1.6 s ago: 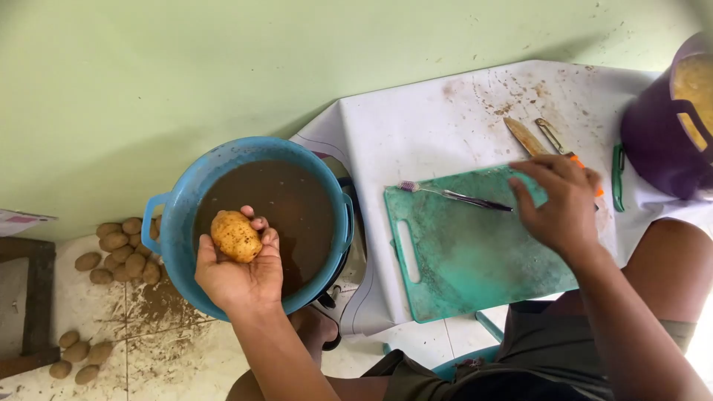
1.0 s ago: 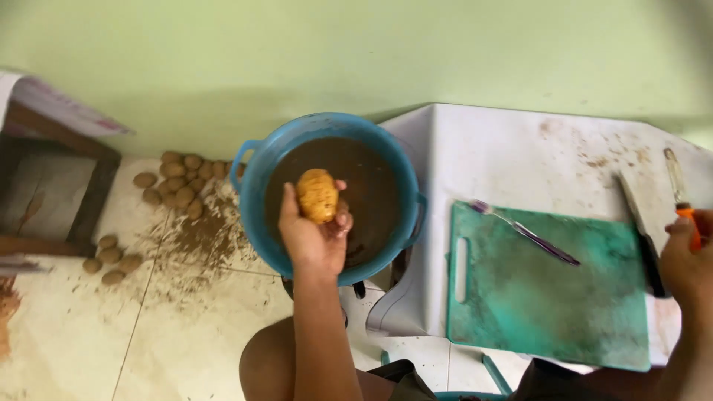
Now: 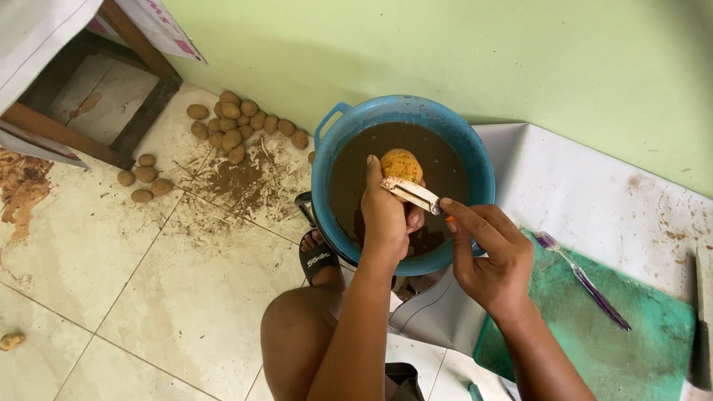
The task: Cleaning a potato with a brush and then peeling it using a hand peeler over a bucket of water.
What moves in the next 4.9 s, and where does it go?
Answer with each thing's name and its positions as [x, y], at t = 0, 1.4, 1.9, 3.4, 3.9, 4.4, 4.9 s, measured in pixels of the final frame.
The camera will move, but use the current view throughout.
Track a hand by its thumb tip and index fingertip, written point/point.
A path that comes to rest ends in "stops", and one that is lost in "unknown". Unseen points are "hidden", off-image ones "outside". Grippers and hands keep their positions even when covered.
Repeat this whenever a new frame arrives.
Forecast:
orange-handled peeler: [441, 211] [437, 206] [447, 182] [435, 203] [430, 186] [424, 176] [430, 172]
left hand: [368, 154]/[426, 186] [365, 149]/[406, 174] [378, 151]/[420, 183] [367, 150]/[401, 167] [365, 148]/[399, 165] [365, 148]/[395, 163] [372, 144]/[402, 164]
right hand: [456, 215]/[441, 200] [452, 210]/[436, 191] [463, 190]/[449, 170] [449, 205]/[432, 188] [447, 191]/[430, 171] [441, 179]/[425, 159] [451, 182]/[438, 162]

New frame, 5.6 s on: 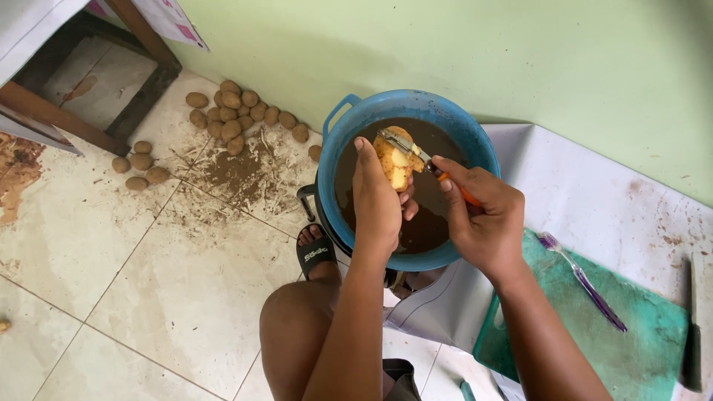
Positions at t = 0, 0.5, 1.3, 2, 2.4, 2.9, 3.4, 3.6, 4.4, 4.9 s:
yellow potato: [396, 159] [410, 168] [397, 164] [407, 167] [394, 164] [405, 169] [406, 174] [404, 172] [412, 172] [397, 171]
orange-handled peeler: [432, 169] [430, 148] [429, 159] [440, 152] [445, 175] [438, 150] [450, 168] [449, 161] [432, 148] [444, 177]
left hand: [358, 142]/[402, 149] [385, 141]/[406, 168] [364, 140]/[404, 169] [378, 144]/[413, 177] [361, 142]/[405, 167] [378, 148]/[406, 168] [383, 155]/[412, 177] [383, 155]/[411, 177] [387, 151]/[415, 173] [375, 153]/[404, 171]
right hand: [449, 180]/[438, 160] [433, 148]/[424, 131] [440, 173]/[434, 151] [454, 163]/[444, 143] [459, 183]/[449, 163] [448, 153]/[441, 134] [464, 180]/[456, 160] [463, 171]/[456, 149] [440, 152]/[431, 132] [456, 183]/[445, 166]

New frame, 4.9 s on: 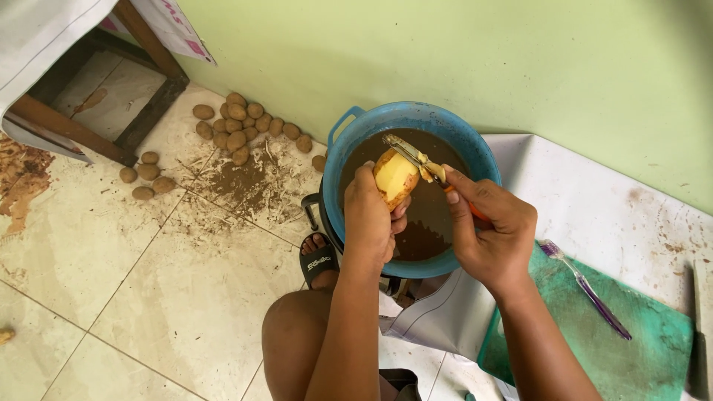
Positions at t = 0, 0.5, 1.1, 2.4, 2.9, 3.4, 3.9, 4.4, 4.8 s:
yellow potato: [396, 177] [388, 167] [391, 166] [384, 168] [387, 170] [390, 164] [399, 169] [386, 165] [390, 167]
orange-handled peeler: [441, 182] [442, 162] [426, 204] [441, 178] [414, 188] [437, 159] [431, 163] [438, 177] [423, 209]
left hand: [375, 159]/[402, 176] [354, 144]/[400, 170] [361, 150]/[398, 173] [347, 154]/[400, 171] [360, 156]/[394, 182] [359, 153]/[395, 154] [368, 151]/[403, 163] [368, 144]/[404, 157] [354, 150]/[409, 178]
right hand: [453, 188]/[442, 171] [453, 168]/[446, 149] [440, 218]/[429, 202] [450, 188]/[443, 168] [432, 206]/[420, 186] [448, 167]/[442, 144] [443, 175]/[435, 154] [448, 182]/[440, 162] [442, 225]/[430, 209]

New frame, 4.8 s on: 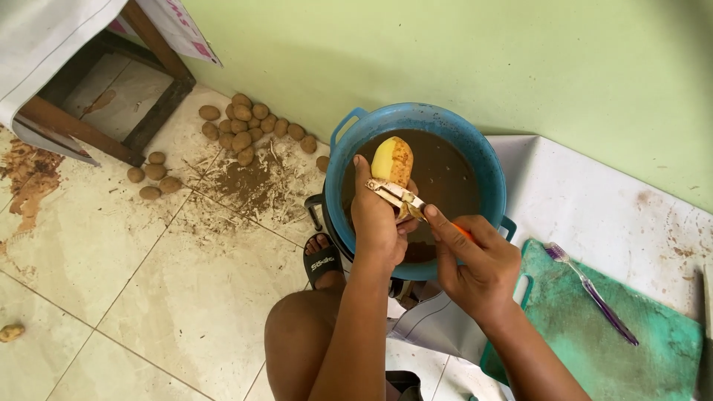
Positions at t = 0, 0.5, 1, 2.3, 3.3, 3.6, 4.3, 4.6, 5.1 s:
yellow potato: [391, 167] [403, 172] [399, 168] [409, 175] [385, 163] [388, 166] stops
orange-handled peeler: [424, 209] [434, 156] [431, 193] [447, 175] [438, 178] [435, 197] [446, 183] [451, 175] [447, 180]
left hand: [356, 150]/[411, 179] [373, 149]/[411, 193] [369, 146]/[410, 174] [383, 159]/[413, 180] [357, 147]/[397, 161] [358, 147]/[399, 162] [368, 140]/[402, 157] [431, 172]/[404, 165] [427, 180]/[408, 170]
right hand: [444, 225]/[430, 209] [445, 169]/[438, 145] [446, 208]/[435, 187] [462, 188]/[452, 167] [455, 194]/[448, 185] [446, 204]/[443, 196] [462, 196]/[455, 182] [465, 190]/[459, 173] [460, 194]/[456, 176]

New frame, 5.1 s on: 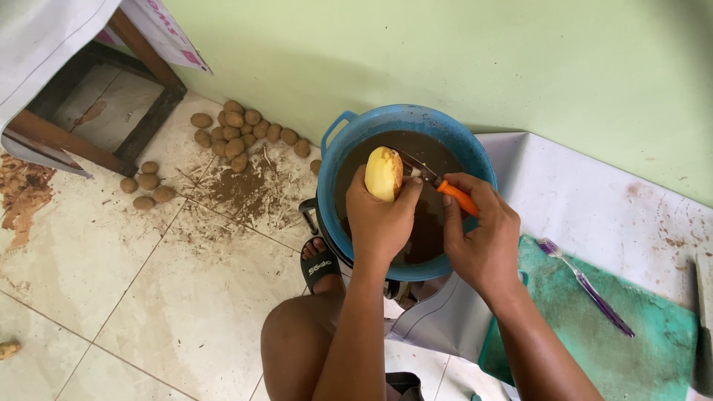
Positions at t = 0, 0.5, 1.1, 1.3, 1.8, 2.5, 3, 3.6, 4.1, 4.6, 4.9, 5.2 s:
yellow potato: [383, 174] [403, 181] [394, 178] [406, 182] [398, 178] [395, 175] [396, 177] [400, 179] [397, 173] [406, 176] stops
orange-handled peeler: [438, 183] [469, 178] [430, 210] [448, 177] [439, 217] [443, 200] [441, 184] [429, 188] [444, 186] [432, 163] [447, 182] [440, 201]
left hand: [418, 183]/[399, 174] [395, 148]/[419, 183] [367, 160]/[407, 188] [379, 158]/[417, 188] [372, 161]/[409, 191] [368, 164]/[391, 190] [364, 154]/[411, 177] [373, 158]/[416, 192] [372, 159]/[410, 178] [378, 154]/[413, 181] [370, 151]/[412, 173] [373, 151]/[406, 197]
right hand: [452, 196]/[447, 179] [479, 192]/[473, 175] [439, 219]/[432, 201] [457, 184]/[450, 168] [449, 231]/[446, 210] [455, 213]/[447, 194] [455, 193]/[446, 176] [440, 201]/[432, 182] [456, 199]/[449, 178] [441, 170]/[433, 155] [458, 192]/[449, 173] [449, 214]/[443, 192]

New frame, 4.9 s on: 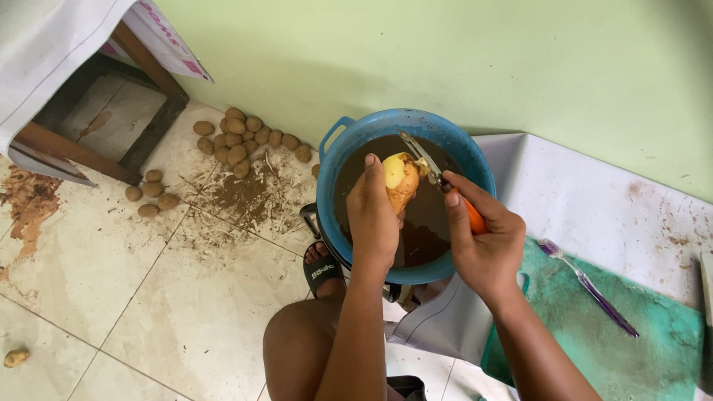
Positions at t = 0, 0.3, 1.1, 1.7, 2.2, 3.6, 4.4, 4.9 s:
yellow potato: [400, 182] [401, 178] [395, 181] [412, 191] [399, 182] [423, 187] [400, 182] [413, 185]
orange-handled peeler: [443, 184] [437, 203] [443, 191] [428, 173] [441, 208] [450, 178] [428, 206] [447, 164]
left hand: [367, 155]/[409, 176] [370, 154]/[404, 199] [367, 153]/[406, 181] [387, 165]/[416, 191] [372, 155]/[406, 187] [393, 169]/[421, 204] [363, 160]/[418, 181] [381, 162]/[432, 189]
right hand: [455, 194]/[445, 175] [446, 216]/[439, 194] [454, 201]/[445, 179] [435, 177]/[424, 161] [456, 227]/[448, 206] [465, 192]/[456, 171] [443, 220]/[434, 199] [461, 173]/[452, 153]

